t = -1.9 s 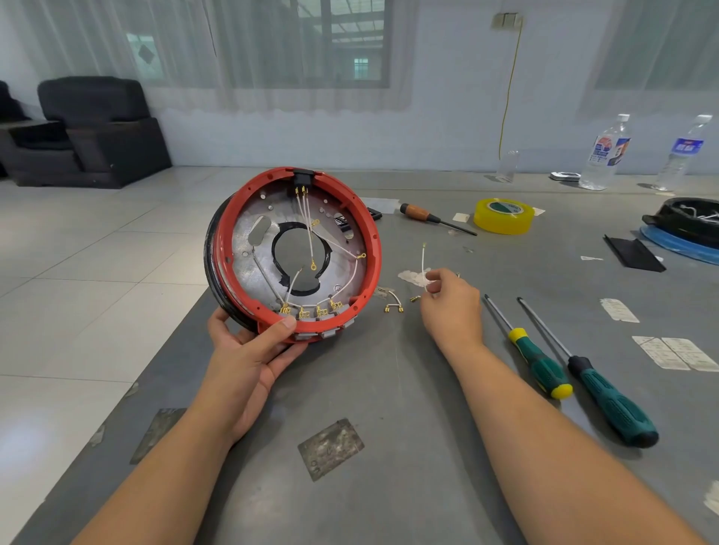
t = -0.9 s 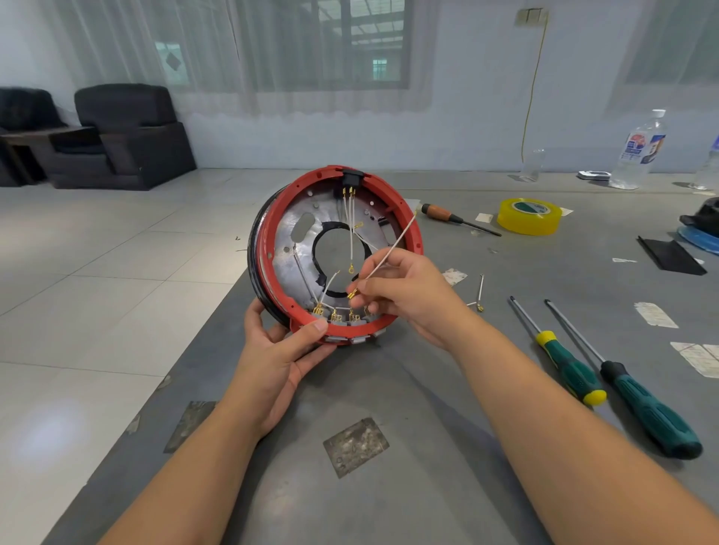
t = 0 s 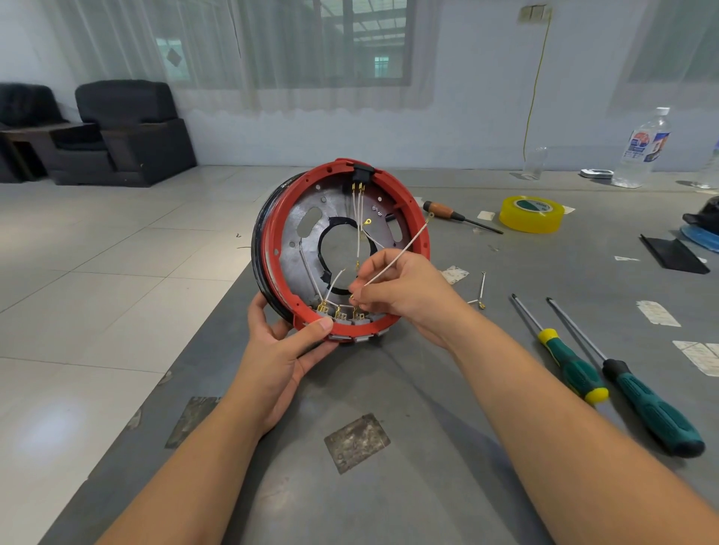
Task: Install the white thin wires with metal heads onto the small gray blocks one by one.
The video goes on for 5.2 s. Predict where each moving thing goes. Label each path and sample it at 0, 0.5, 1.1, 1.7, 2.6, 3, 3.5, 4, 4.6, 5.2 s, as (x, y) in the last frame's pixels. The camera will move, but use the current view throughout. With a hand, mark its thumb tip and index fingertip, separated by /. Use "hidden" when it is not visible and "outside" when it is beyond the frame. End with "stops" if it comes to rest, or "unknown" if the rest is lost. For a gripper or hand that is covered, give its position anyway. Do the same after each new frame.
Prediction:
round red and black appliance base: (340, 249) (341, 249) (347, 248) (355, 247) (356, 248) (354, 249) (353, 248) (352, 249) (350, 247) (345, 247)
long white wire with metal heads: (394, 260) (390, 247) (392, 247) (391, 263) (372, 272) (372, 272) (365, 270) (362, 271) (360, 274) (337, 272)
left hand: (331, 329)/(286, 284) (333, 327)/(286, 282) (336, 331)/(284, 279) (342, 338)/(287, 283) (344, 338)/(289, 282) (340, 338)/(289, 284) (337, 337)/(288, 283) (336, 337)/(287, 286) (334, 331)/(283, 283) (322, 320)/(306, 296)
right hand: (356, 299)/(362, 280) (353, 288)/(360, 261) (358, 292)/(359, 285) (360, 305)/(364, 298) (351, 311)/(361, 286) (351, 312)/(355, 289) (348, 309)/(349, 287) (347, 310)/(351, 288) (359, 304)/(350, 288) (376, 330)/(375, 305)

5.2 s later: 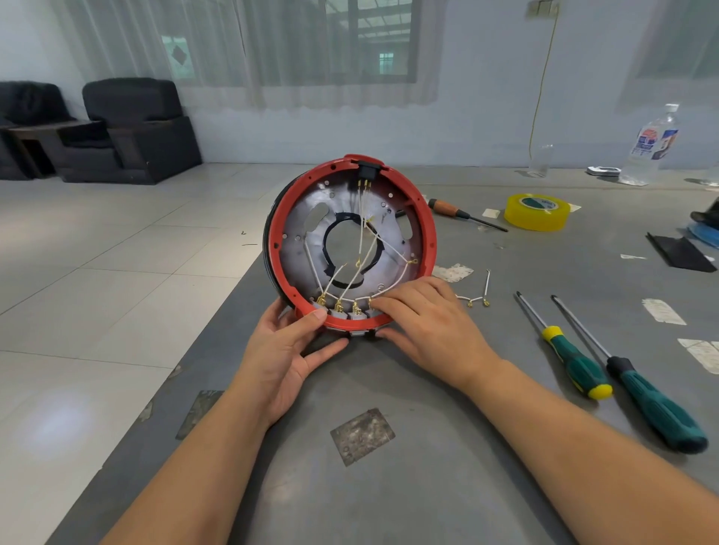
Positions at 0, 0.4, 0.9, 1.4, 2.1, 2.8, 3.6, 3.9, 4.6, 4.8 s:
round red and black appliance base: (351, 244) (339, 245) (338, 246) (338, 245) (332, 244) (328, 243) (326, 244) (329, 243) (335, 243) (337, 243)
short curved white wire with metal heads: hidden hidden hidden hidden (420, 291) (418, 295) (434, 266) (383, 278) (351, 276) (347, 279)
left hand: (328, 316)/(312, 293) (333, 310)/(296, 283) (327, 306)/(306, 286) (328, 311)/(293, 286) (323, 312)/(280, 287) stops
right hand: (381, 326)/(380, 301) (368, 326)/(369, 303) (359, 324)/(359, 301) (359, 321)/(360, 304) (409, 295)/(406, 276) (426, 299)/(423, 299) (422, 275)/(424, 265) (367, 291)/(374, 285) (347, 291)/(344, 292) (342, 296)/(340, 295)

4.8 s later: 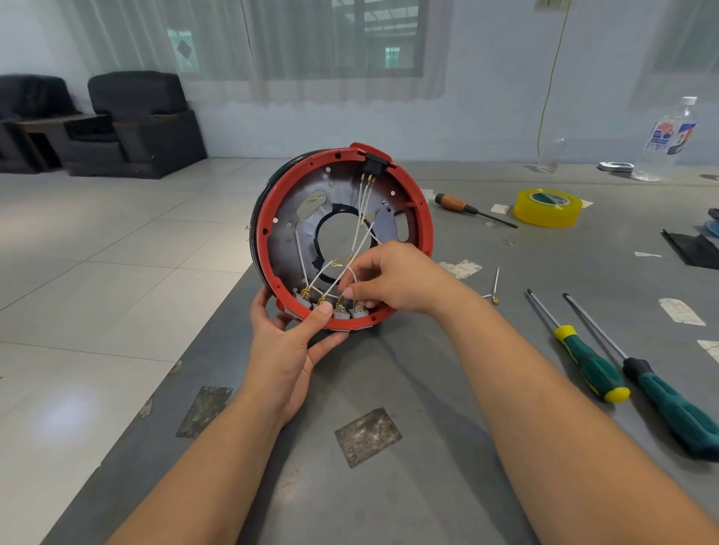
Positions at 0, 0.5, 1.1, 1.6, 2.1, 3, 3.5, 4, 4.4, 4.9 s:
right hand: (347, 292)/(345, 291) (344, 288)/(345, 295) (342, 290)/(344, 298) (342, 294)/(342, 299) (350, 294)/(347, 295) (350, 289)/(355, 300) (354, 287)/(351, 297) (352, 292)/(352, 302) stops

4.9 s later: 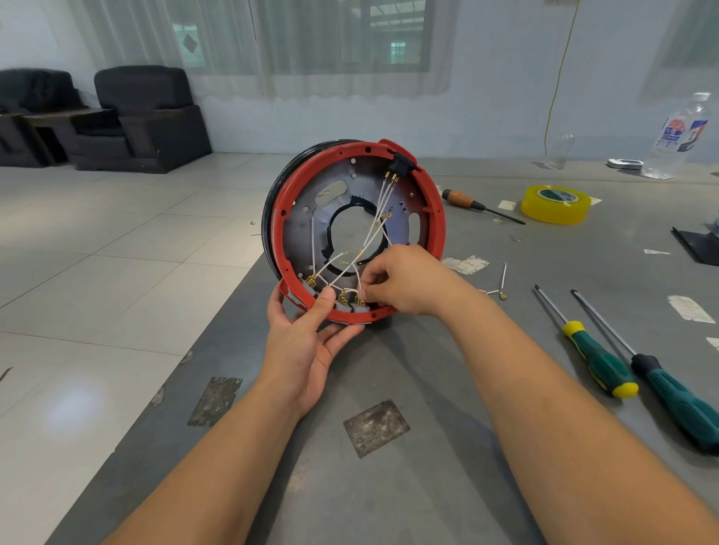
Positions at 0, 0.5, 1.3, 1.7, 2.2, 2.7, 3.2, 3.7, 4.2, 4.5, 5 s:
round red and black appliance base: (354, 231) (355, 232) (358, 234) (352, 234) (334, 233) (333, 233) (339, 230) (354, 230) (356, 230) stops
white wire with several metal heads: (492, 292) (492, 292) (492, 292) (492, 292) (482, 286) (432, 317) (433, 310) (400, 258) (376, 261) (374, 268) (373, 270)
left hand: (335, 295)/(300, 274) (339, 292)/(307, 278) (342, 293)/(329, 290) (335, 294)/(325, 293) (326, 290)/(319, 292) (327, 290)/(318, 291) (331, 291)/(307, 288) (344, 299)/(313, 285) (347, 300)/(310, 281) stops
right hand: (362, 292)/(366, 298) (371, 329)/(381, 302) (389, 314)/(388, 289) (388, 315)/(383, 281) (461, 293)/(460, 293) (420, 321)/(415, 314) (407, 309)/(396, 292) (367, 262)/(364, 264) (342, 270)/(339, 274) stops

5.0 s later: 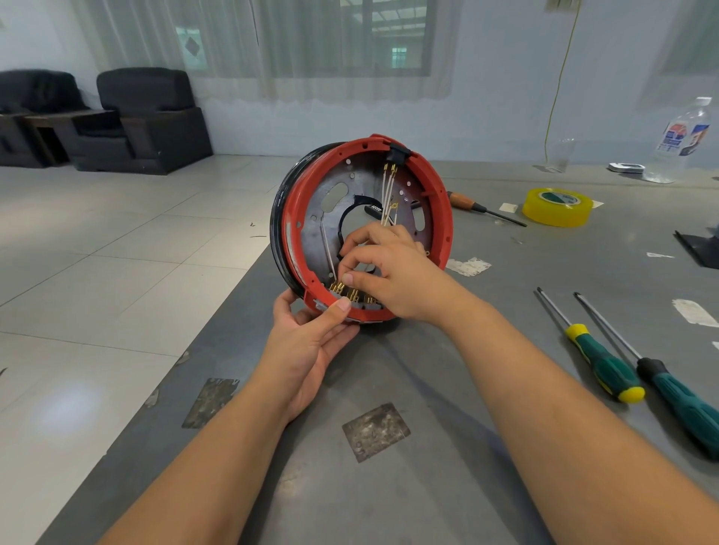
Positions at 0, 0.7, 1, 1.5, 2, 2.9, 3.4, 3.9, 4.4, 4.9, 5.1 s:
round red and black appliance base: (362, 229) (374, 229) (385, 230) (390, 231) (390, 232) (364, 229) (374, 228) (370, 228) stops
white wire with several metal heads: (374, 269) (381, 270) (384, 266) (388, 264) (389, 264) (370, 277) (376, 282) stops
left hand: (350, 304)/(313, 279) (344, 300)/(324, 278) (341, 305)/(336, 279) (343, 298)/(333, 274) (343, 300)/(331, 275) (344, 299)/(319, 283) (349, 304)/(328, 283) (345, 305)/(334, 291) stops
right hand: (342, 275)/(339, 279) (349, 276)/(345, 277) (356, 270)/(352, 274) (361, 269)/(358, 272) (357, 274)/(355, 276) (383, 283)/(383, 269) (355, 281)/(358, 287) (358, 284)/(360, 291) (358, 281)/(360, 290) (357, 284)/(358, 291) (353, 285)/(357, 291)

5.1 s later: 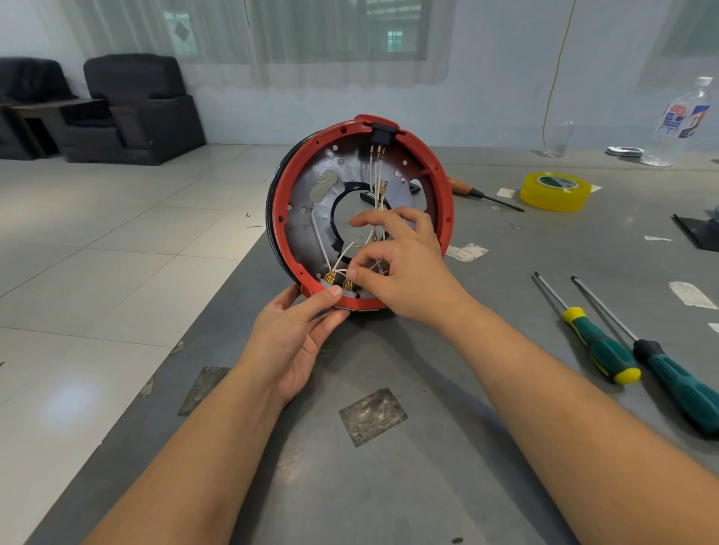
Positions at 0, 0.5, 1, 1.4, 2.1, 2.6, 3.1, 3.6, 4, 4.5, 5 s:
white wire with several metal heads: (368, 269) (366, 274) (367, 274) (362, 275) (353, 278) stops
left hand: (338, 290)/(330, 281) (338, 292)/(332, 285) (337, 289)/(322, 277) (334, 293)/(325, 279) (329, 282)/(308, 264) (333, 282)/(301, 257) (334, 281)/(303, 262) (331, 282)/(305, 265) (333, 284)/(314, 266) (333, 283)/(307, 263) (330, 285)/(308, 262)
right hand: (348, 271)/(352, 277) (349, 277)/(351, 283) (387, 268)/(388, 250) (366, 279)/(365, 279) (352, 279)/(354, 282) (352, 273)/(355, 277) (349, 268)/(353, 272) (348, 270)/(351, 277) (347, 276)/(349, 280) (362, 275)/(351, 263) (380, 282)/(378, 271)

